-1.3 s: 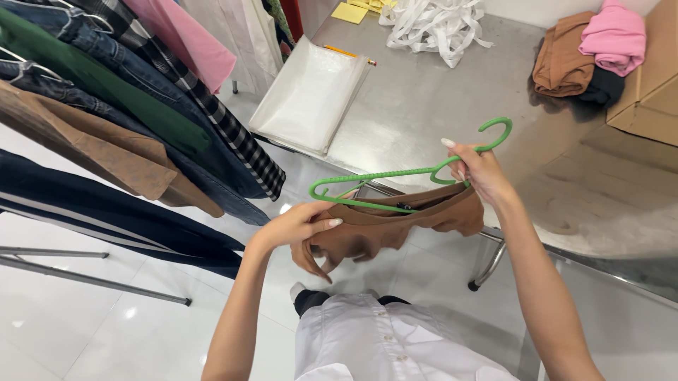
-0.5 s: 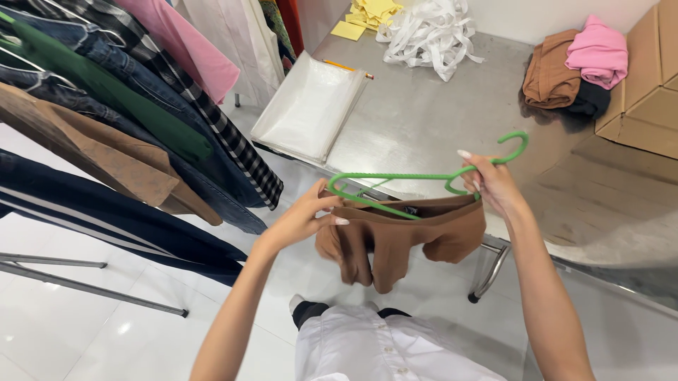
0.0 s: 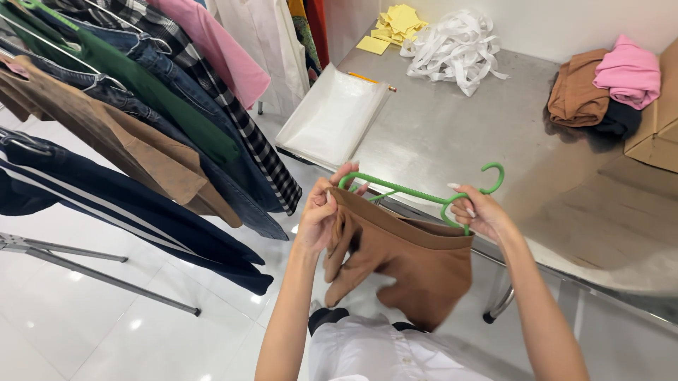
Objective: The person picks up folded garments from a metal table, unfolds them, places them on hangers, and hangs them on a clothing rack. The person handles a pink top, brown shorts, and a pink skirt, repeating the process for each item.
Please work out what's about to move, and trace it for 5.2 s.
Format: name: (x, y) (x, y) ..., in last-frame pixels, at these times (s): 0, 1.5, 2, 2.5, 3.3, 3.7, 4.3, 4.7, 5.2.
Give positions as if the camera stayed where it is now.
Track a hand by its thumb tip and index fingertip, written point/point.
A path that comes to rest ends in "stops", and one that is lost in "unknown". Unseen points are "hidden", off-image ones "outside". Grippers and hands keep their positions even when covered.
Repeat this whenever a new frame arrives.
brown short-sleeved top: (403, 257) (422, 242) (434, 237) (427, 239) (447, 248) (404, 243) (340, 242) (258, 215) (153, 196)
green plastic hanger: (432, 198) (462, 191) (478, 191) (468, 194) (438, 203) (399, 182) (296, 173) (203, 155) (89, 129)
left hand: (336, 193)/(333, 200) (378, 205)/(366, 217) (379, 206)/(364, 216) (381, 192)/(372, 204) (396, 215)/(382, 212) (347, 206)/(333, 205) (276, 191)/(263, 176) (160, 165)/(139, 163) (104, 178)/(91, 177)
right hand: (452, 187)/(472, 212) (468, 165)/(496, 186) (488, 165)/(518, 191) (479, 173)/(504, 199) (445, 192)/(458, 210) (479, 233)/(480, 230) (383, 215)/(384, 218) (291, 190)/(300, 196) (159, 170)/(165, 172)

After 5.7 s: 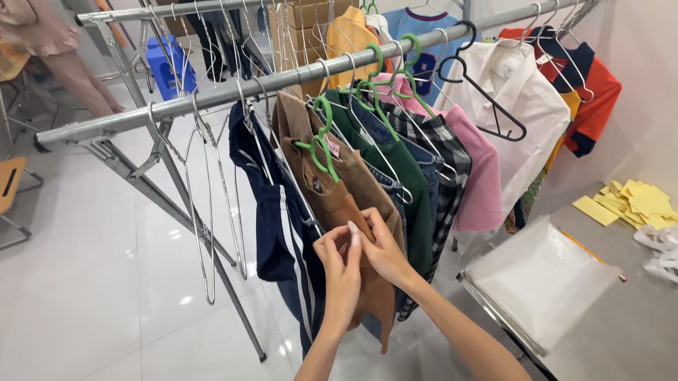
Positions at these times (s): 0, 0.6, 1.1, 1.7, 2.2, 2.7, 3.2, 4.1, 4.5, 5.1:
brown short-sleeved top: (344, 217) (318, 190) (342, 208) (362, 245) stops
green plastic hanger: (320, 146) (297, 116) (294, 121) stops
left hand: (355, 238)/(353, 230) (347, 223)/(329, 210) (355, 241)/(353, 233) (481, 308)/(479, 309) outside outside outside outside outside outside
right hand: (351, 224)/(352, 226) (325, 191)/(329, 191) (381, 243)/(381, 239) (554, 329)/(546, 318) outside outside outside outside outside outside

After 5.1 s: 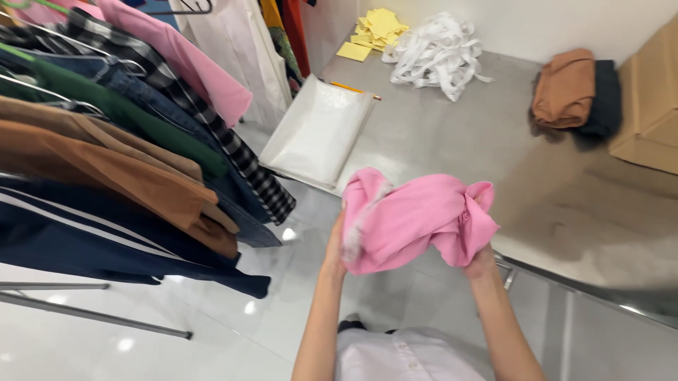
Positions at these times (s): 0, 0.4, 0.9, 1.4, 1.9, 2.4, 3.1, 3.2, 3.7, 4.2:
pink lace-trimmed top: (415, 220) (486, 249) (428, 269) (457, 302) (474, 278) (468, 281) (363, 298) (347, 311) (279, 380) outside
left hand: (348, 202)/(351, 200) (445, 230)/(441, 226) (439, 248)/(441, 246) (444, 242)/(455, 256) (516, 303)/(480, 264) (494, 294)/(496, 298) (271, 266)/(282, 267) (247, 273)/(255, 273) (165, 315)/(173, 338) (63, 358)/(76, 378)
right hand: (445, 207)/(441, 217) (494, 236)/(500, 237) (484, 267)/(499, 231) (483, 300)/(471, 276) (492, 256)/(485, 253) (488, 273)/(490, 255) (464, 318)/(472, 308) (451, 332)/(448, 324) (395, 377)/(392, 373) (261, 378)/outside

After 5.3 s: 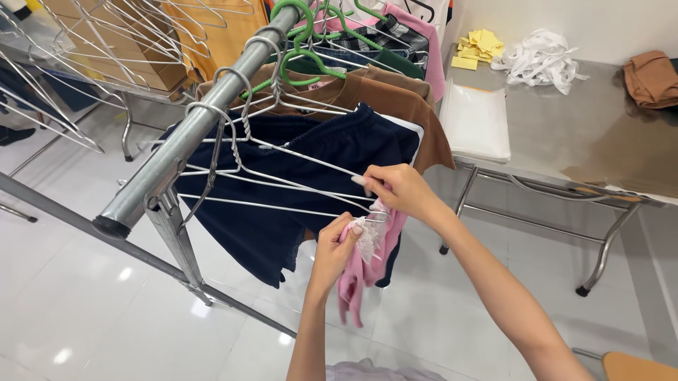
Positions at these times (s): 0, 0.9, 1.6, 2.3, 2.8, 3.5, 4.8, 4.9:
pink lace-trimmed top: (369, 249) (506, 298) (584, 326) (580, 353) (590, 352) (602, 358) (614, 358) (614, 358)
silver wire hanger: (281, 164) (477, 164) outside outside (652, 336) outside outside outside
left hand: (361, 224)/(357, 242) (514, 235)/(523, 228) (556, 288)/(547, 280) (509, 273)/(509, 277) (529, 279)/(531, 285) (534, 280)/(537, 283) (530, 280)/(532, 277) (533, 281)/(535, 277)
right hand: (362, 182)/(366, 191) (557, 238)/(561, 263) outside/(670, 288) outside (642, 329)/(652, 355) (669, 324)/outside (670, 340)/outside (668, 343)/outside

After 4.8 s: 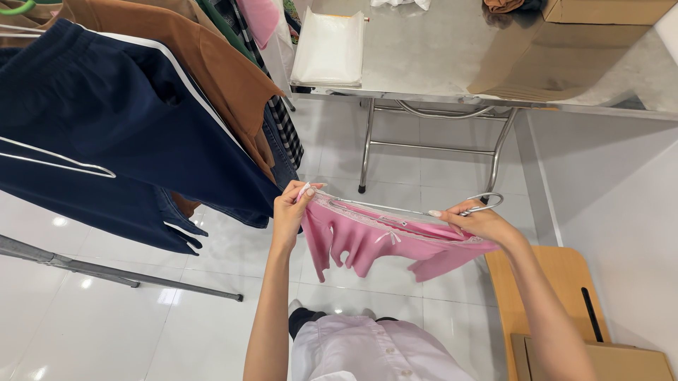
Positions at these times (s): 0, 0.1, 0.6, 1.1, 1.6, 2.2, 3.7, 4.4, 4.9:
pink lace-trimmed top: (387, 239) (387, 239) (386, 235) (392, 246) (405, 244) (366, 238) (48, 168) (72, 157) hidden
silver wire hanger: (418, 214) (419, 214) (423, 211) (416, 213) (422, 203) (351, 185) outside outside hidden
left hand: (315, 188)/(321, 185) (317, 188)/(323, 184) (312, 189)/(318, 186) (342, 204)/(344, 198) (330, 207)/(329, 199) (278, 200)/(277, 201) (88, 161)/(109, 150) (239, 125)/(250, 125) (366, 56)/(375, 57)
right hand: (433, 214)/(459, 234) (433, 217)/(457, 235) (439, 213)/(463, 233) (421, 215)/(451, 238) (421, 205)/(433, 220) (415, 187)/(415, 192) (69, 85)/(85, 94) (294, 83)/(292, 86) (547, 63)/(539, 64)

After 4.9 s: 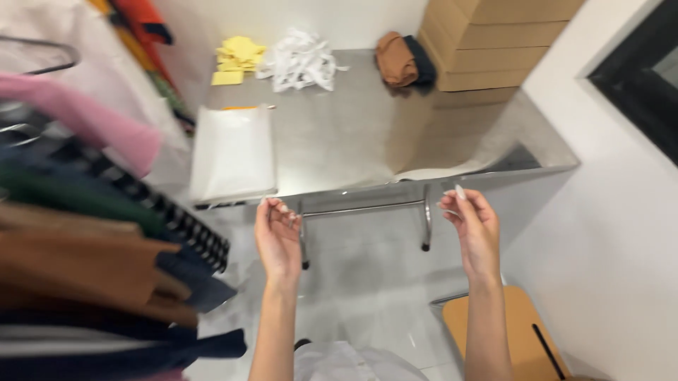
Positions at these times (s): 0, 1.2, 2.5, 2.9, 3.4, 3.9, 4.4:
brown folded garment: (395, 60) (395, 60) (382, 117) (384, 141) (386, 173) (394, 179) (412, 217)
left hand: (265, 201)/(276, 203) (366, 61)/(370, 69) (384, 116)/(380, 109) (382, 128)/(374, 136) (362, 152)/(355, 145) (388, 135)/(393, 148) (449, 220)/(428, 183)
right hand: (460, 195)/(453, 194) (417, 84)/(415, 90) (380, 88)/(396, 100) (396, 108)/(400, 131) (409, 115)/(408, 131) (420, 142)/(415, 147) (434, 176)/(429, 189)

